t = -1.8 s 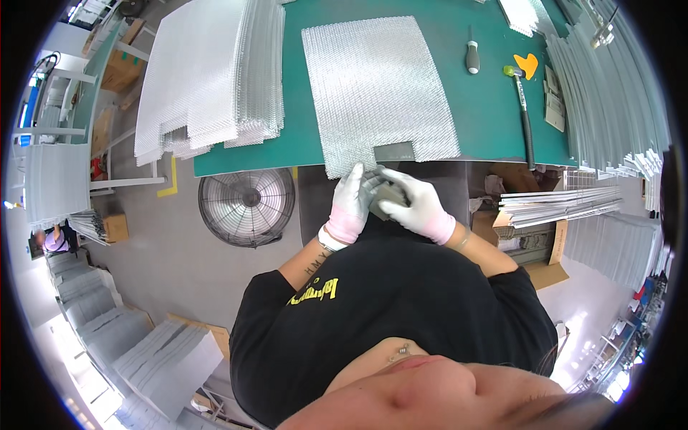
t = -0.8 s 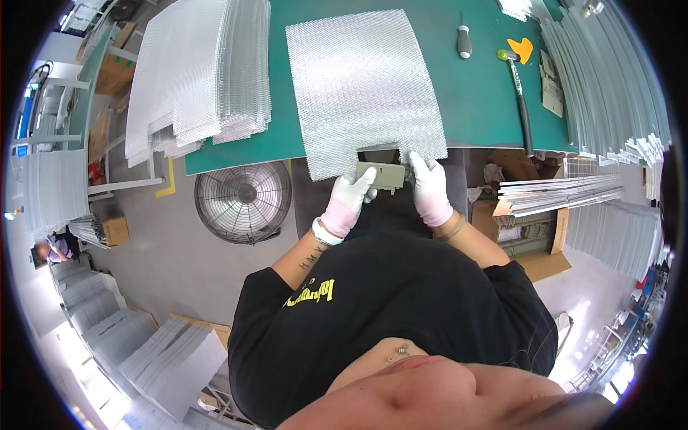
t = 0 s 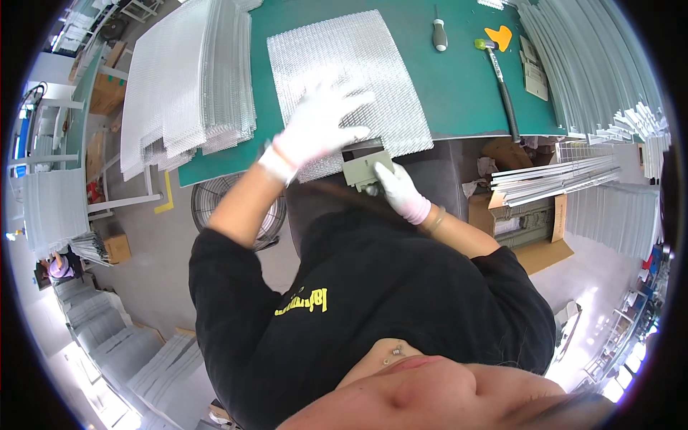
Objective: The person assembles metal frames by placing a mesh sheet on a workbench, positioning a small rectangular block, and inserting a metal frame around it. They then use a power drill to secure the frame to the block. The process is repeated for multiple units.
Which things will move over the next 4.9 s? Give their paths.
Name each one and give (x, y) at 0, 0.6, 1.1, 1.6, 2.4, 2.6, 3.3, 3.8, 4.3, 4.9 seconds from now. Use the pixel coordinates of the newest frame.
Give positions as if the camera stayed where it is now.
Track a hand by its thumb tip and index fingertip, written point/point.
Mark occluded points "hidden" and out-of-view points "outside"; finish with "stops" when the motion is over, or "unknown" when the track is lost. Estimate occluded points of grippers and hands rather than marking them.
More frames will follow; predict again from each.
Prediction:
silver mesh sheet: (346, 86) (360, 109) (365, 96) (374, 95) (350, 48) stops
olive rectangular plastic block: (367, 169) (405, 180) (396, 159) (395, 166) (360, 96) stops
bendable metal frame strip: hidden hidden hidden hidden hidden hidden hidden (508, 177) (385, 208) (390, 243)
left hand: (366, 141)/(373, 112) (400, 159)/(403, 122) (391, 142)/(402, 109) (397, 169)/(403, 118) (442, 197)/(454, 183) (433, 205)/(444, 193) (423, 192)/(428, 183) (467, 189)/(480, 168) (190, 183)/(218, 174) (306, 183)/(316, 185)
right hand: (375, 166)/(363, 171) (410, 161)/(403, 164) (408, 155)/(398, 158) (488, 188)/(487, 181) (510, 170)/(504, 151) (504, 193)/(502, 181) (541, 170)/(541, 164) (441, 179)/(434, 167) (581, 196)/(574, 184) (449, 29)/(437, 31)

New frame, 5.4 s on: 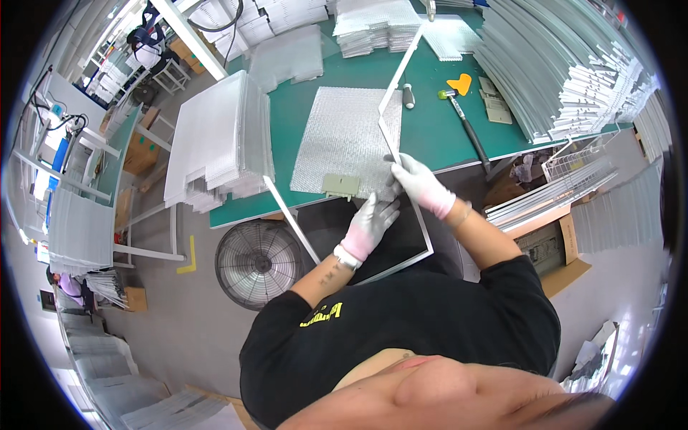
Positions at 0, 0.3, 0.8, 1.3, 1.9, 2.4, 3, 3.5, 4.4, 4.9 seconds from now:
silver mesh sheet: (349, 138) (342, 113) (342, 113) (342, 112) (347, 121) (338, 115) (317, 78) outside (325, 19) (324, 24)
olive rectangular plastic block: (341, 185) (342, 154) (344, 149) (343, 144) (355, 154) (353, 149) (348, 163) (329, 70) (340, 105) (342, 111)
bendable metal frame strip: (392, 270) (407, 273) (416, 277) (414, 274) (420, 275) (435, 226) (382, 259) (353, 168) (353, 161) (345, 159)
left hand: (371, 194)/(384, 190) (380, 145)/(390, 142) (395, 139)/(399, 132) (393, 134)/(395, 131) (397, 149)/(404, 144) (295, 158)/(309, 149) (265, 190)/(256, 168) (261, 96)/(253, 81) (256, 92)/(248, 87) (258, 108)/(239, 99)
right hand: (395, 166)/(390, 157) (413, 181)/(411, 155) (410, 185)/(411, 160) (410, 185)/(411, 160) (394, 129)/(396, 133) (395, 130)/(396, 130) (415, 130)/(410, 113) (403, 46)/(417, 61) (414, 51)/(414, 41) (427, 57)/(424, 44)

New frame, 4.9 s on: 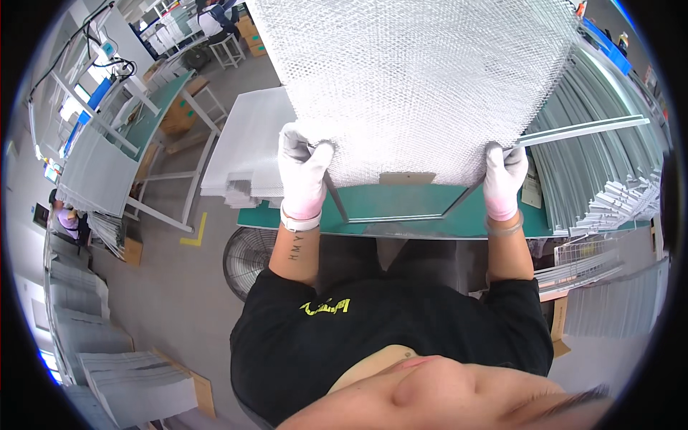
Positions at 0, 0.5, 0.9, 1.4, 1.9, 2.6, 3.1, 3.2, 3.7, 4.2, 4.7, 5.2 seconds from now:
silver mesh sheet: (414, 84) (415, 84) (407, 104) (407, 105) (403, 100) (399, 158) (400, 151) (411, 157) (411, 269) stops
olive rectangular plastic block: (407, 178) (406, 178) (407, 184) (405, 185) (403, 172) (401, 179) (400, 184) (400, 188) (399, 202) (400, 202) hidden hidden
bendable metal frame strip: (394, 218) (394, 218) (396, 218) (400, 218) (401, 205) (482, 166) (399, 187) (412, 176) (401, 195) (402, 195) (460, 219) (461, 220)
left hand: (328, 143)/(314, 130) (340, 143)/(328, 116) (341, 162)/(327, 140) (330, 157)/(323, 150) (329, 128)/(322, 112) (351, 185)/(349, 172) (316, 139)/(314, 126) (334, 161)/(335, 151) (364, 230)/(377, 212) (343, 212)/(355, 205) (420, 216)/(429, 209) (432, 206)/(441, 203)
right hand: (491, 142)/(493, 128) (486, 145)/(486, 136) (482, 146)/(481, 131) (480, 149)/(478, 137) (480, 139)/(483, 138) (450, 187)/(456, 169) (495, 125)/(490, 120) (501, 138)/(495, 137) (497, 285)/(495, 271) (487, 284)/(493, 274) (491, 290)/(491, 275) (487, 278)/(492, 272)

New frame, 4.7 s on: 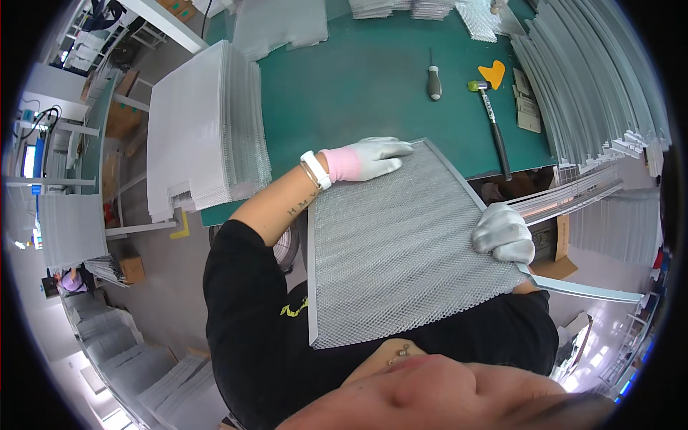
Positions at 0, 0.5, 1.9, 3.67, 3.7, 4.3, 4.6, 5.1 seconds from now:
silver mesh sheet: (400, 245) (398, 242) (369, 109) (330, 128) (329, 129) (341, 125) (361, 95) (362, 109)
olive rectangular plastic block: hidden hidden (368, 167) (337, 187) (336, 188) (340, 185) (316, 151) (286, 110)
bendable metal frame strip: (451, 170) (453, 170) (371, 172) (335, 192) (335, 192) (342, 191) (408, 37) (271, 106)
black-handled mallet: (492, 123) (492, 123) (492, 123) (492, 123) (492, 123) (492, 123) (492, 120) (580, 127)
left hand: (399, 164)/(409, 150) (412, 149)/(422, 140) (264, 114)/(263, 107) (241, 104)/(206, 85) (241, 101)/(206, 84) (251, 96)/(220, 84) (292, 45)/outside (481, 112)/(466, 93)
right hand: (499, 272)/(499, 256) (495, 261)/(500, 251) (497, 59)/(474, 3) (395, 68)/(318, 53) (394, 68)/(317, 53) (459, 43)/outside (493, 132)/(500, 110) (568, 169)/(579, 127)

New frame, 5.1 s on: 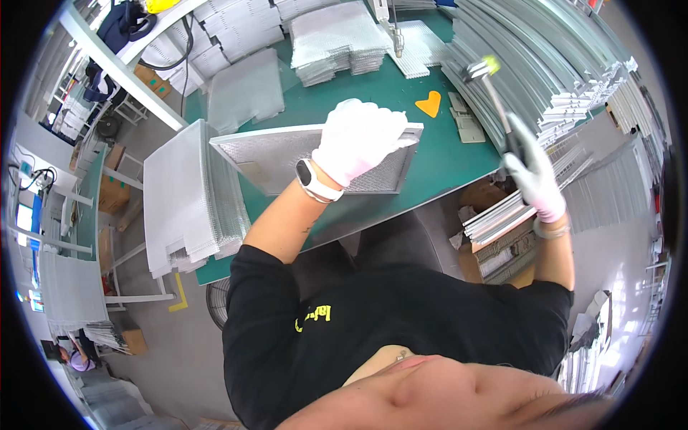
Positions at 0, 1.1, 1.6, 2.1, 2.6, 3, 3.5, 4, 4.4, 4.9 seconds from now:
silver mesh sheet: (312, 161) (312, 171) (314, 159) (310, 156) (305, 156) (294, 174) (306, 164) (326, 214) (358, 229) (404, 247)
olive rectangular plastic block: (254, 172) (254, 178) (255, 165) (255, 161) (257, 158) (259, 159) (256, 170) (288, 174) (337, 194) hidden
bendable metal frame strip: (242, 170) (241, 176) (243, 161) (242, 158) (244, 152) (254, 163) (242, 167) (281, 165) (334, 181) (397, 227)
black-handled mallet: (502, 116) (436, 155) stops
orange power drill with gray screw feeder: hidden hidden (398, 36) (397, 52) (370, 63) (364, 79) (388, 60) (379, 73) (381, 74) (352, 126)
left hand: (408, 139)/(392, 127) (421, 155)/(410, 161) (423, 142)/(408, 139) (424, 137)/(418, 134) (424, 145)/(424, 131) (425, 150)/(420, 142) (415, 156)/(412, 152) (334, 300)/(333, 292) (324, 197)/(315, 186) (385, 232)/(380, 218)
right hand: (506, 158)/(506, 118) (436, 120)/(437, 89) outside outside outside (433, 11)/outside outside outside outside (435, 31)/(407, 63)

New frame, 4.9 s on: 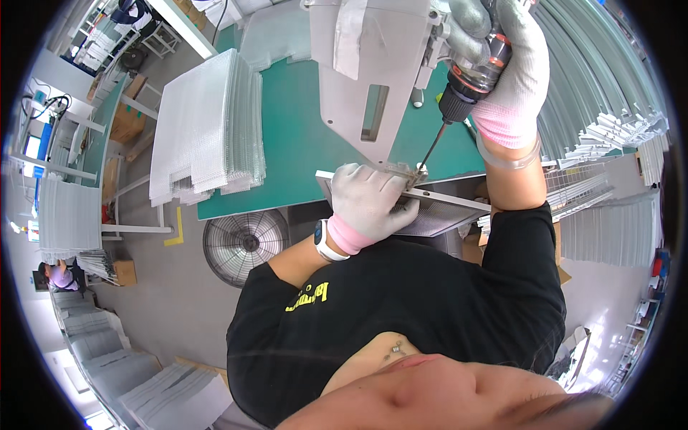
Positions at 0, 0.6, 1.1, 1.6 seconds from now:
silver mesh sheet: (425, 217) (442, 220) (439, 220) (405, 204)
bendable metal frame strip: (421, 195) (439, 198) (450, 203) (402, 163)
orange power drill with gray screw feeder: (419, 59) (452, 84) (456, 98) outside
left hand: (408, 197)/(406, 181) (429, 201)/(438, 176) (425, 200)/(428, 176) (394, 175)/(388, 152)
right hand: outside/(481, 21) (509, 91)/(442, 12) (492, 105)/(435, 35) unknown

